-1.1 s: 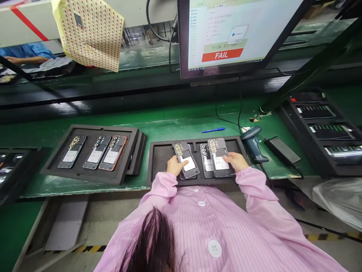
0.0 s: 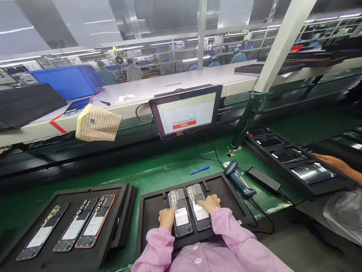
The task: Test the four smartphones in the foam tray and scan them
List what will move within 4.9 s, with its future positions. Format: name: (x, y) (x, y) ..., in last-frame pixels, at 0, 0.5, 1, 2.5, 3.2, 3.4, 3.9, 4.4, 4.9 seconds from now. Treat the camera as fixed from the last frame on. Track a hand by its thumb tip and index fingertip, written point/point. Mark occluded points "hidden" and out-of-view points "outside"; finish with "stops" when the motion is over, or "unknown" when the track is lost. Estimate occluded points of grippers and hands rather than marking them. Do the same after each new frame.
smartphone with silver camera rings: hidden (179, 219) hidden (187, 202) stops
dark smartphone with white label: (198, 212) (187, 214) hidden hidden hidden hidden hidden hidden hidden
smartphone with gold camera rings: (199, 206) (191, 209) (183, 205) hidden hidden hidden hidden hidden hidden
right hand: (198, 202)/(204, 203) (190, 207)/(191, 200) (188, 196)/(191, 185) (194, 197)/(196, 192) (197, 200)/(197, 189) (200, 201)/(198, 187) (199, 204)/(199, 187) (198, 209)/(200, 187) (195, 206)/(198, 188)

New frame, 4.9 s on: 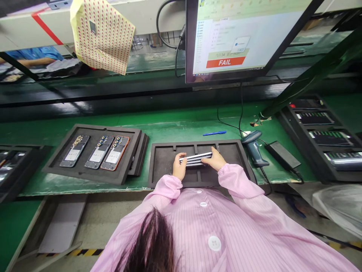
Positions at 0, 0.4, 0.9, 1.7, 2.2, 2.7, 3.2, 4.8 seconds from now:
smartphone with silver camera rings: (196, 156) (195, 156) (194, 156) (215, 150) (217, 157) (217, 159) (216, 156) (210, 157)
left hand: (185, 158)/(184, 154) (185, 158)/(184, 154) (185, 158)/(185, 154) (205, 148)/(211, 149) (207, 156)/(216, 156) (207, 157)/(216, 158) (206, 154)/(215, 156) (203, 157)/(208, 157)
right hand: (202, 161)/(208, 147) (202, 156)/(209, 146) (198, 156)/(203, 148) (216, 155)/(213, 144) (227, 158)/(217, 149) (227, 160)/(216, 151) (226, 157)/(216, 149) (217, 154)/(215, 156)

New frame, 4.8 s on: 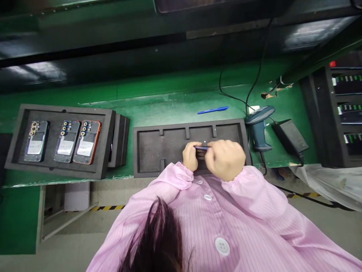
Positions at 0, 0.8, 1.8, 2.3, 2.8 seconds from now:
smartphone with silver camera rings: (202, 147) (212, 143) (209, 171) (201, 164) (203, 161)
left hand: (195, 145)/(200, 145) (191, 144)/(193, 141) (197, 172)/(220, 163) (185, 157)/(202, 159) (189, 155)/(208, 152)
right hand: (211, 149)/(209, 150) (227, 144)/(225, 142) (216, 147)/(208, 132) (237, 141)/(230, 146) (227, 182)/(208, 140)

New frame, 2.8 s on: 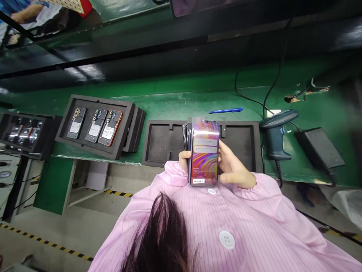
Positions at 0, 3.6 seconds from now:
smartphone with silver camera rings: (205, 156) (238, 146)
right hand: (224, 176)/(213, 136) (209, 181)/(199, 169)

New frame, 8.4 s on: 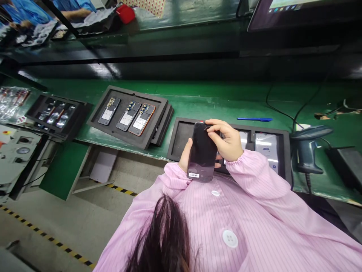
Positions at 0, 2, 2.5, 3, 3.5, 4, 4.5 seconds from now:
smartphone with gold camera rings: (203, 152) hidden (186, 138) stops
right hand: (209, 131)/(206, 132) (259, 158)/(252, 151) (213, 166)/(208, 162) (225, 164)/(222, 161) (244, 175)/(245, 178) (236, 172)/(237, 173) (267, 171)/(267, 174)

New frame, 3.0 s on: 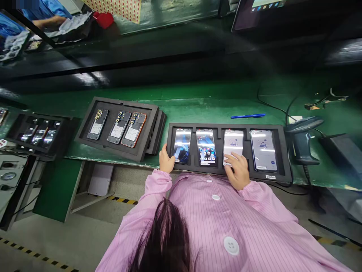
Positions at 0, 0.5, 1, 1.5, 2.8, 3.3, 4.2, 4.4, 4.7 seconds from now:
left hand: (172, 157)/(166, 144) (173, 155)/(166, 142) (171, 155)/(165, 141) (169, 153)/(163, 142) (176, 154)/(165, 144) (176, 150)/(162, 141) (170, 149)/(161, 141) stops
right hand: (225, 166)/(222, 164) (245, 175)/(246, 178) (236, 173)/(238, 174) (267, 168)/(267, 171) (285, 166)/(289, 160) (274, 164)/(273, 156) (266, 161)/(262, 157) (259, 160)/(255, 154) (267, 161)/(264, 156)

